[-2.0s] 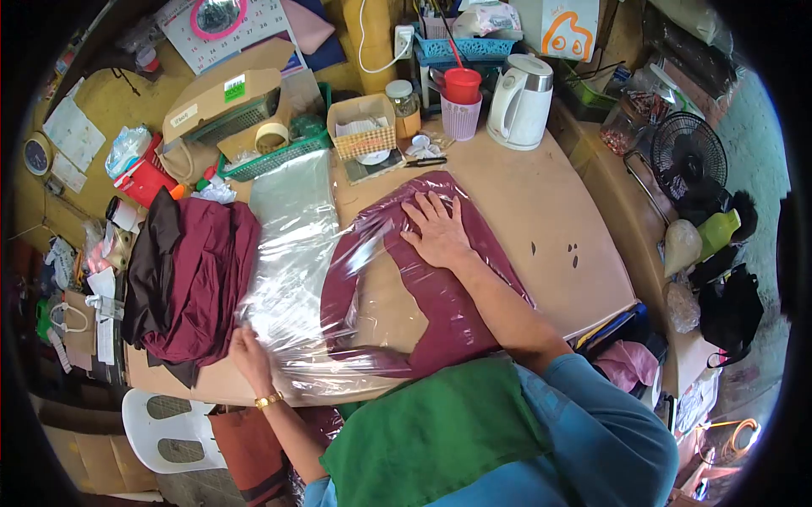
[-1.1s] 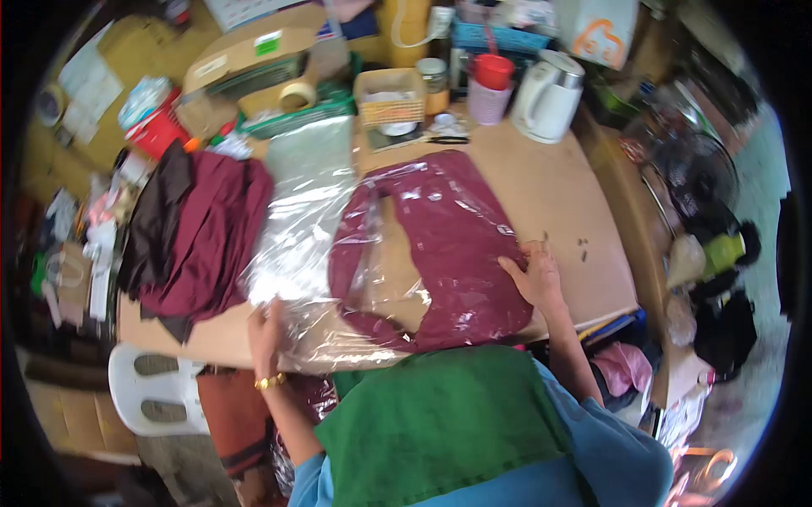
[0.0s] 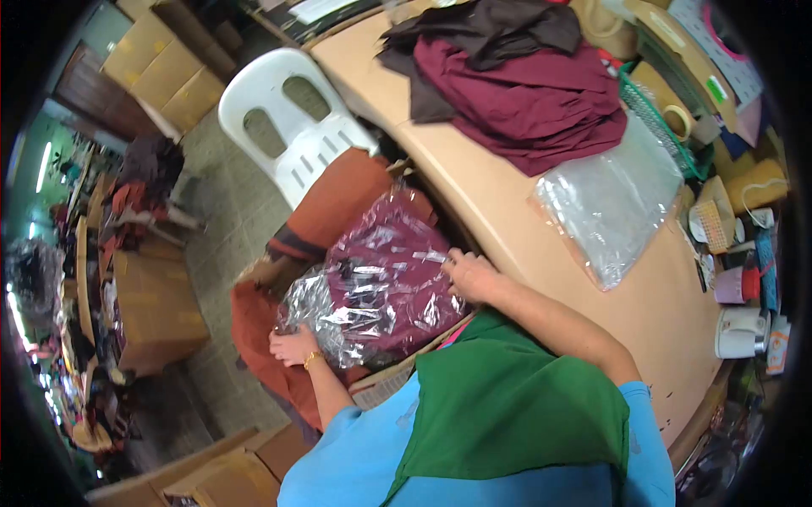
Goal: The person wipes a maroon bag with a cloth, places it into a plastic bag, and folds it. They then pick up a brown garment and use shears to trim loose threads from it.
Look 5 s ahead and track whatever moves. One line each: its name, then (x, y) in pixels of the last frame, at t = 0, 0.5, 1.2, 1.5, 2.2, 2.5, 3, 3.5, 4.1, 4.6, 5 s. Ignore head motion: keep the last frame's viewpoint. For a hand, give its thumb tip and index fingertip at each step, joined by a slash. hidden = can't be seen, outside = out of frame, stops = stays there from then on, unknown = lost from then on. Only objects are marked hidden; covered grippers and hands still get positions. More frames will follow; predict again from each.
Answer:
maroon garment in clear plastic bag: (378, 281) (468, 308) stops
brown and maroon garment: (507, 61) (507, 61) (519, 53) (612, 126) (633, 310) (629, 313) (628, 321) (632, 330) stops
black thread snips: (702, 275) (702, 275) (702, 275) (689, 272) (663, 366) (688, 303) (694, 264) (699, 308) (694, 311) stops
left hand: (306, 323)/(280, 328) (543, 90)/(542, 73) (553, 46)/(543, 41) (703, 138)/(693, 127) (641, 345)/(660, 316) (654, 282)/(661, 240) (685, 300)/(694, 269) (696, 293)/(698, 288) (684, 337)/(693, 315) (681, 313)/(678, 313) (683, 333)/(691, 325)
right hand: (451, 289)/(446, 266) (626, 272)/(625, 255) (693, 281)/(707, 275) (695, 282)/(702, 279) (672, 367)/(672, 365) (691, 310)/(700, 298) (697, 274)/(695, 265) (703, 306)/(696, 307) (699, 308)/(690, 314) stops

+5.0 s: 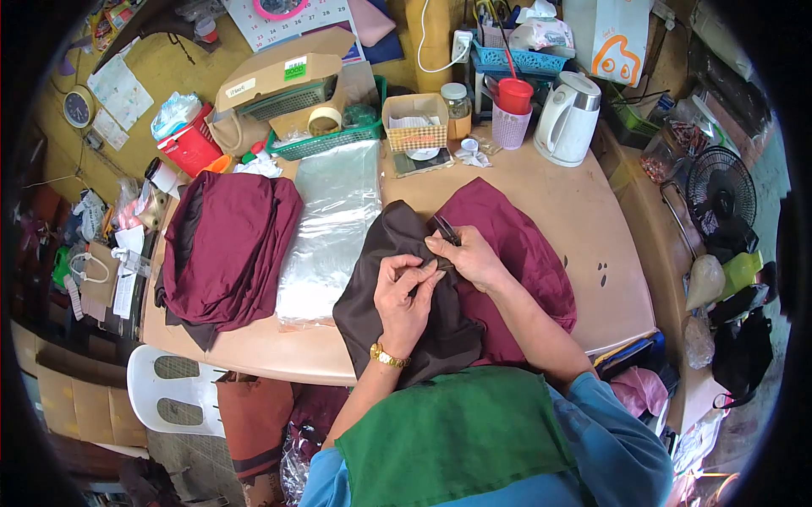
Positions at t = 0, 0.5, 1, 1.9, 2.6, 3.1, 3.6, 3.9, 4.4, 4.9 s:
brown and maroon garment: (457, 292) (447, 286) (451, 286) (468, 272) (463, 292) (468, 285) (471, 293) (466, 310) (469, 319) (471, 284)
black thread snips: (447, 231) (446, 259) (460, 248) (471, 212) (400, 252) (444, 231) (428, 252) (404, 253) (395, 255) (442, 211)
left hand: (437, 271)/(430, 260) (402, 259)/(407, 262) (370, 273)/(373, 279) (374, 294)/(347, 243) (375, 270)/(368, 250) (321, 270)/(313, 243) (358, 247)/(372, 249) (347, 247)/(364, 258) (368, 252)/(377, 266) (318, 241)/(309, 219)
right hand: (426, 236)/(430, 249) (446, 266)/(447, 242) (453, 257)/(462, 240) (453, 209)/(451, 209) (380, 261)/(388, 250) (422, 232)/(433, 229) (411, 260)/(413, 248) (408, 257)/(407, 230) (407, 258)/(415, 248) (415, 212)/(425, 220)

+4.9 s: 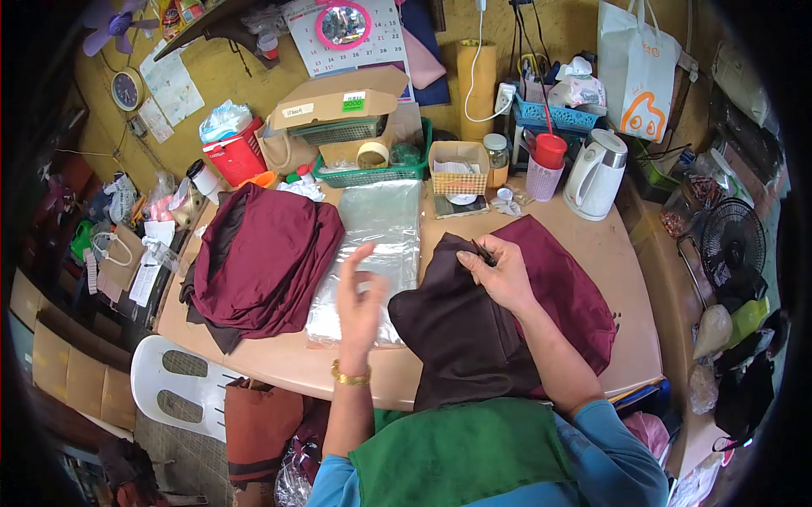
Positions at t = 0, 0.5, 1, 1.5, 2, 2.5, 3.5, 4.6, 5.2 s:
brown and maroon garment: (501, 319) (505, 315) (500, 321) (499, 322) (501, 343) (501, 318) (484, 298) (515, 280) (517, 282)
black thread snips: (483, 253) (503, 247) (494, 263) (491, 244) (454, 280) (494, 241) hidden (493, 314) (505, 302)
left hand: (374, 267)/(365, 246) (397, 261)/(400, 275) (423, 274)/(422, 263) (398, 271)/(408, 281) (409, 275)/(416, 286) (319, 272)/(330, 260) (384, 291)/(386, 310) (461, 328)/(448, 295) (469, 342)/(472, 324)
right hand: (460, 252)/(467, 260) (478, 245)/(487, 254) (469, 259)/(474, 262) (473, 255)/(483, 242) (459, 279)/(466, 275) (469, 248)/(473, 250) (475, 311)/(457, 288) (475, 313)/(474, 306) (490, 302)/(487, 302)

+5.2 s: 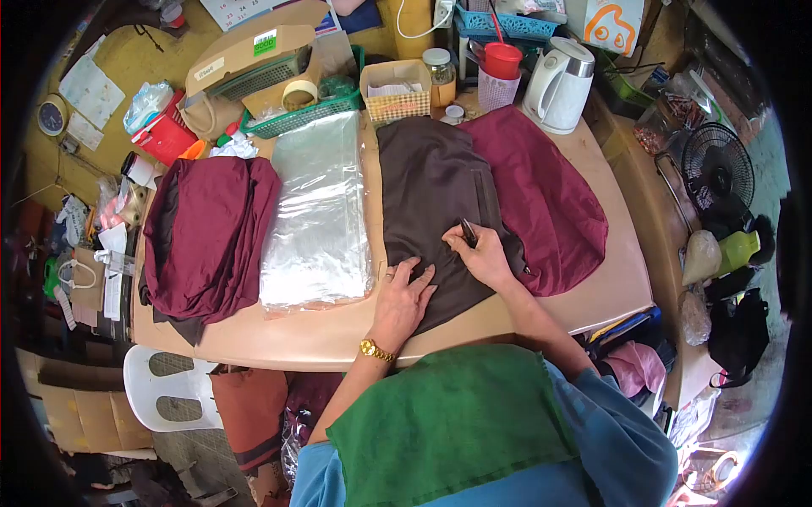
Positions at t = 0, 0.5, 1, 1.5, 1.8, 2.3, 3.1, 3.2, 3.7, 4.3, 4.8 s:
black thread snips: (468, 233) (454, 250) (465, 252) (446, 277) (463, 256) (453, 273) (448, 278) (455, 268) (464, 260) (458, 254) (456, 286)
left hand: (433, 285)/(434, 264) (427, 274)/(416, 256) (418, 260)/(414, 245) (430, 272)/(406, 251) (430, 273)/(412, 247) (429, 273)/(406, 244) (424, 273)/(402, 241) (423, 273)/(404, 241) (429, 266)/(406, 240) (431, 269)/(408, 241) (428, 268)/(398, 237)
right hand: (450, 235)/(448, 236) (439, 258)/(451, 243) (443, 254)/(447, 247) (445, 284)/(443, 262) (449, 261)/(446, 256) (447, 277)/(446, 260) (447, 279)/(444, 263) (445, 271)/(443, 258) (438, 264)/(444, 249) (442, 267)/(445, 261) (458, 273)/(444, 259)

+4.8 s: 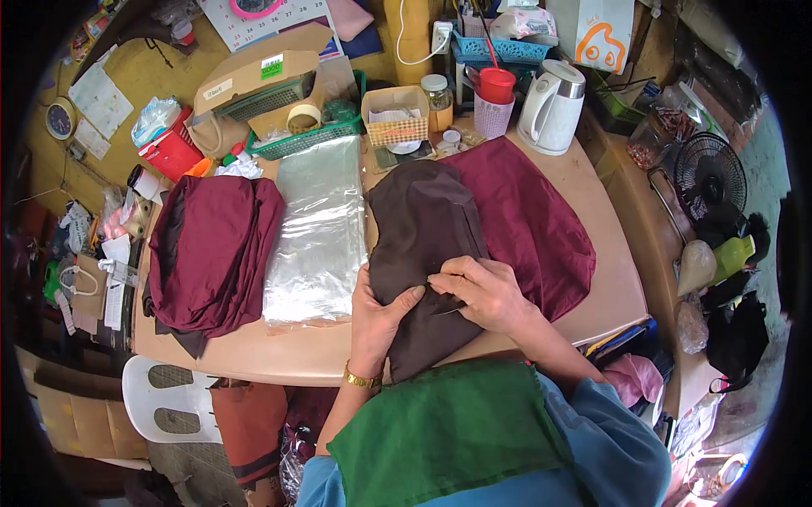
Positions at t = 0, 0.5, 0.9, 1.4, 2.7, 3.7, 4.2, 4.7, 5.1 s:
black thread snips: (450, 302) (442, 290) (455, 264) (465, 256) (432, 270) stops
left hand: (425, 286)/(397, 257) (425, 296)/(398, 257) (427, 290)/(409, 267) (423, 295)/(406, 277) (437, 317)/(416, 272) unknown
right hand: (452, 290)/(439, 277) (449, 275)/(441, 268) (439, 264)/(436, 258) (453, 261)/(448, 256) (436, 290)/(440, 272) stops

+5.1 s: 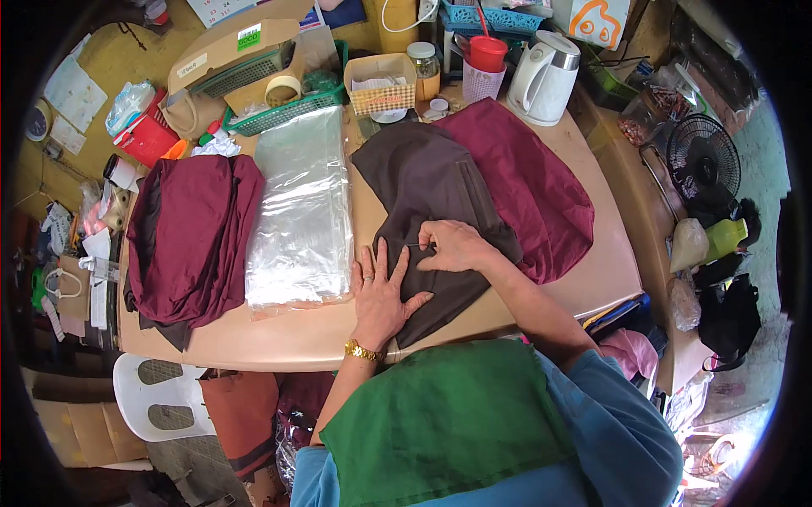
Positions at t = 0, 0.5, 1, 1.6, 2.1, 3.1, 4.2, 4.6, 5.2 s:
left hand: (430, 293)/(405, 246) (427, 289)/(403, 247) (420, 294)/(425, 267) (424, 265)/(404, 265) (422, 259)/(400, 260) (415, 261)/(400, 261) stops
right hand: (428, 264)/(429, 245) (435, 256)/(430, 243) (439, 254)/(432, 242) stops

